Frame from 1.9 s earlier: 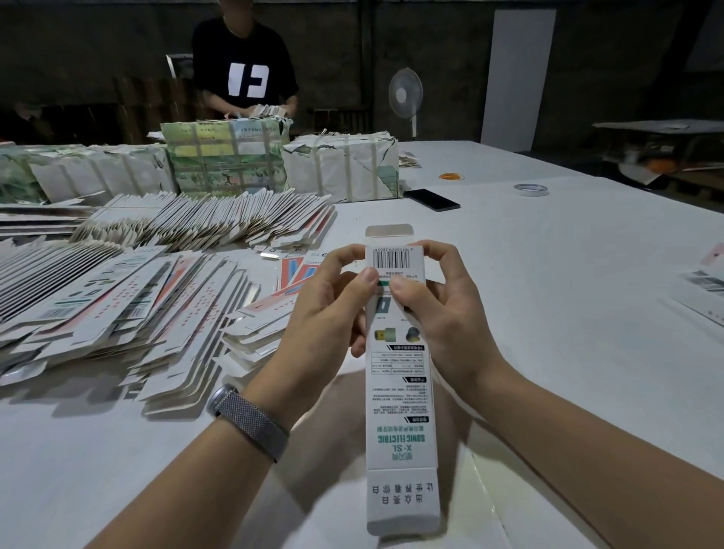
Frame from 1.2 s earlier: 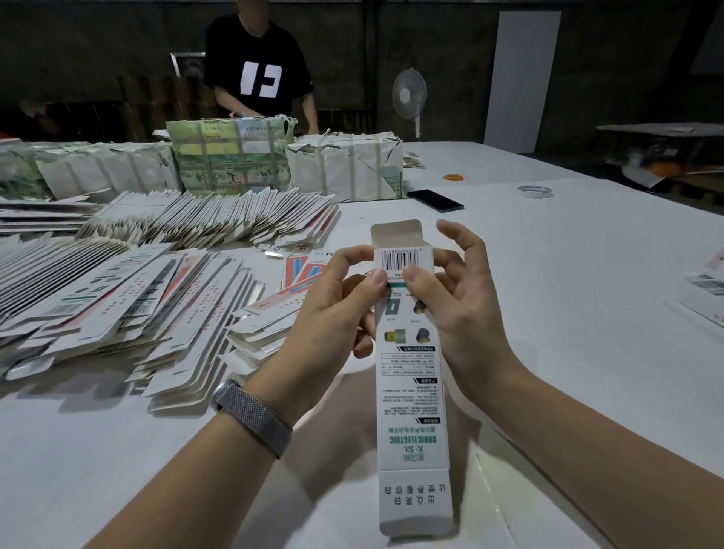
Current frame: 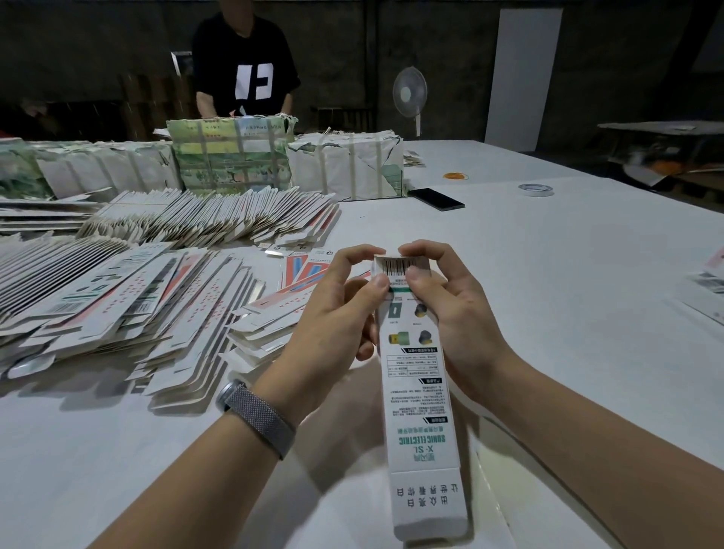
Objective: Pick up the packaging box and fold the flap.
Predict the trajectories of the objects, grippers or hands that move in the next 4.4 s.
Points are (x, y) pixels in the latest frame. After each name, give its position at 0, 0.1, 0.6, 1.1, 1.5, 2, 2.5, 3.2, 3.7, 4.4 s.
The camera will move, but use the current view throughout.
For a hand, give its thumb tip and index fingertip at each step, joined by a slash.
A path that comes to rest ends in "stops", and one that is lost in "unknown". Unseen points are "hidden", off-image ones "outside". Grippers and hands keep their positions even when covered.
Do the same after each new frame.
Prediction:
white toothbrush packaging box: (415, 387) (416, 388) (423, 398) (425, 399) (426, 404) (428, 407) (412, 395) (414, 393) (413, 392) (407, 390)
left hand: (388, 277)/(393, 256) (387, 274)/(395, 255) (398, 283)/(406, 266) (406, 289)/(410, 263) (411, 289)/(410, 261) (412, 293)/(415, 256) (394, 277)/(397, 257) (392, 277)/(394, 257) (389, 277)/(394, 255) (383, 271)/(390, 257)
right hand: (406, 272)/(399, 258) (408, 271)/(400, 263) (412, 269)/(410, 270) (410, 270)/(413, 277) (414, 263)/(419, 277) (416, 261)/(420, 272) (420, 264)/(412, 256) (407, 270)/(418, 258) (412, 266)/(424, 258) (410, 262)/(421, 256)

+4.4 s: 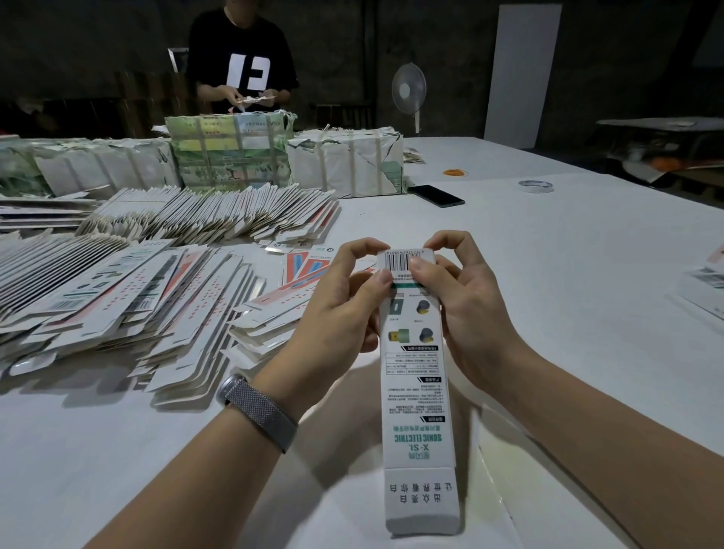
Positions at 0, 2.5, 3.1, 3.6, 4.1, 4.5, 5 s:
white toothbrush packaging box: (414, 383) outside outside hidden hidden hidden hidden
white toothbrush packaging box: hidden hidden (379, 288) (356, 295) (362, 291) (391, 278) (382, 314)
right hand: (412, 258)/(423, 251) outside (409, 278)/(402, 279) (381, 300)/(373, 313) (387, 291)/(379, 300) (405, 263)/(405, 242) (379, 280)/(369, 264)

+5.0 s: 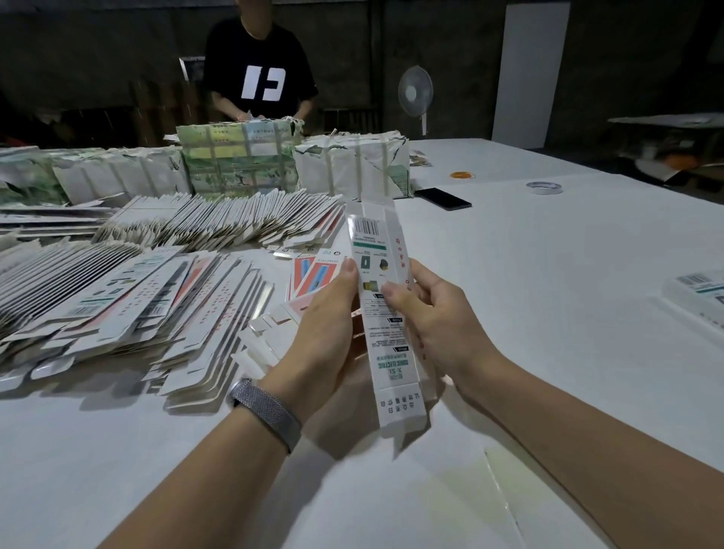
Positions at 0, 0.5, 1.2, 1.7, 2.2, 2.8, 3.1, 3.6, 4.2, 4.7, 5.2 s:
white toothbrush packaging box: (387, 319) (388, 323) (393, 324) (395, 324) (393, 340) (414, 362) (412, 364) (413, 378) (410, 388) (400, 394) (403, 392)
left hand: (349, 257)/(390, 265) (359, 258)/(391, 265) (362, 265)/(384, 274) (364, 265)/(379, 279) (354, 261)/(368, 244) (383, 271)/(376, 235) (377, 276)/(385, 244) (370, 282)/(386, 261) (375, 284)/(391, 265) (376, 287)/(390, 269) (375, 284)/(369, 252)
right hand: (384, 285)/(374, 269) (379, 293)/(371, 270) (373, 297)/(369, 272) (401, 274)/(378, 271) (396, 287)/(380, 256) (410, 271)/(405, 232) (409, 274)/(407, 234) (404, 281)/(398, 253) (411, 278)/(404, 270) (406, 279)/(406, 273) (408, 281)/(419, 254)

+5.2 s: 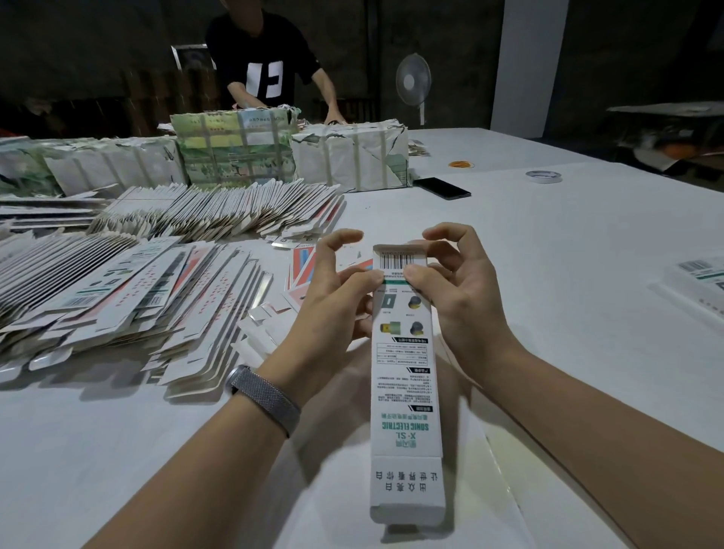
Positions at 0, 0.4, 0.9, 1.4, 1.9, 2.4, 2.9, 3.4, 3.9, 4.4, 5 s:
white toothbrush packaging box: (405, 379) (410, 379) (414, 383) (424, 391) (427, 396) (417, 393) (420, 392) (421, 395) (425, 399) (411, 371) (412, 369)
left hand: (376, 272)/(370, 240) (378, 275)/(389, 255) (380, 274)/(396, 255) (393, 283)/(406, 261) (396, 284)/(412, 266) (393, 284)/(404, 249) (398, 282)/(404, 251) (406, 287)/(414, 249) (407, 291)/(409, 246) (378, 269)/(389, 248) (376, 267)/(387, 248)
right hand: (409, 268)/(420, 241) (410, 269)/(411, 238) (409, 268)/(396, 252) (413, 257)/(409, 262) (413, 268)/(411, 271) (403, 264)/(399, 279) (406, 262)/(398, 270) (414, 258)/(407, 264) (414, 265)/(416, 272) (406, 257)/(400, 244) (403, 262)/(412, 245)

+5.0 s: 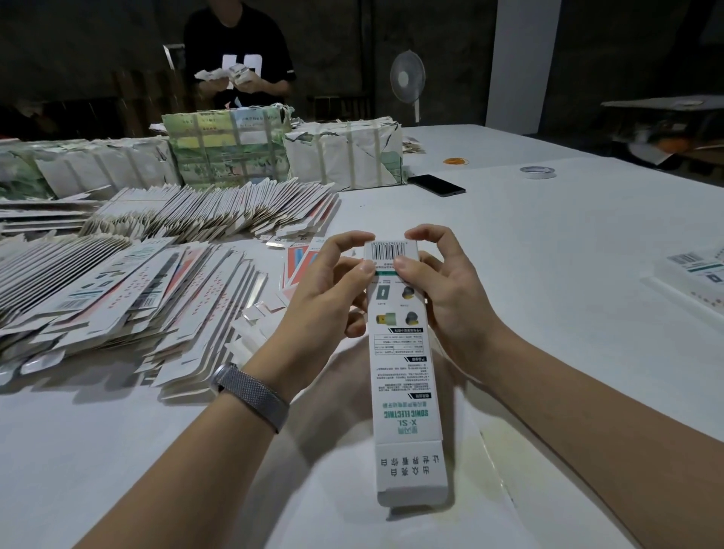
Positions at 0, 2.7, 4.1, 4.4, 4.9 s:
white toothbrush packaging box: (403, 366) outside stops
white toothbrush packaging box: hidden (399, 265) (394, 272) (382, 289) (389, 288)
left hand: (369, 265)/(379, 245) (399, 291)/(399, 274) (386, 283)/(402, 258) (354, 253)/(387, 253) (376, 257)/(387, 232)
right hand: (396, 259)/(404, 242) (523, 250)/(511, 249) (397, 256)/(414, 236) (393, 265)/(417, 223) (385, 269)/(386, 239)

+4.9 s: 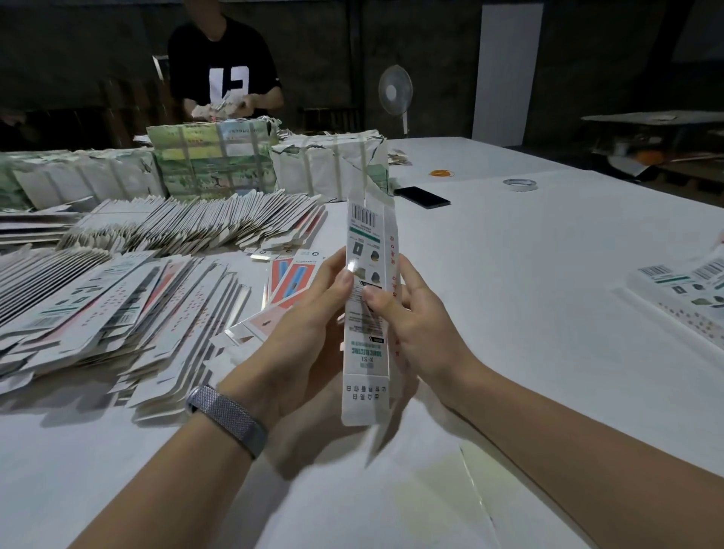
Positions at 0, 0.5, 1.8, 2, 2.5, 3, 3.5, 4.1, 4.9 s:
white toothbrush packaging box: (369, 303) (370, 314) (382, 310) (382, 318) (370, 326) (392, 354) (390, 364) (389, 378) (398, 380)
left hand: (356, 273)/(368, 247) (366, 293)/(366, 252) (366, 299)/(362, 265) (359, 288)/(362, 267) (340, 268)/(339, 252) (362, 286)/(354, 245) (358, 285)/(363, 246) (358, 295)/(364, 254) (363, 295)/(370, 259)
right hand: (365, 285)/(366, 254) (366, 289)/(359, 258) (391, 270)/(378, 245) (385, 268)/(387, 227) (373, 284)/(382, 220) (387, 276)/(382, 231) (381, 280)/(379, 239) (384, 287)/(377, 259) (387, 285)/(403, 246)

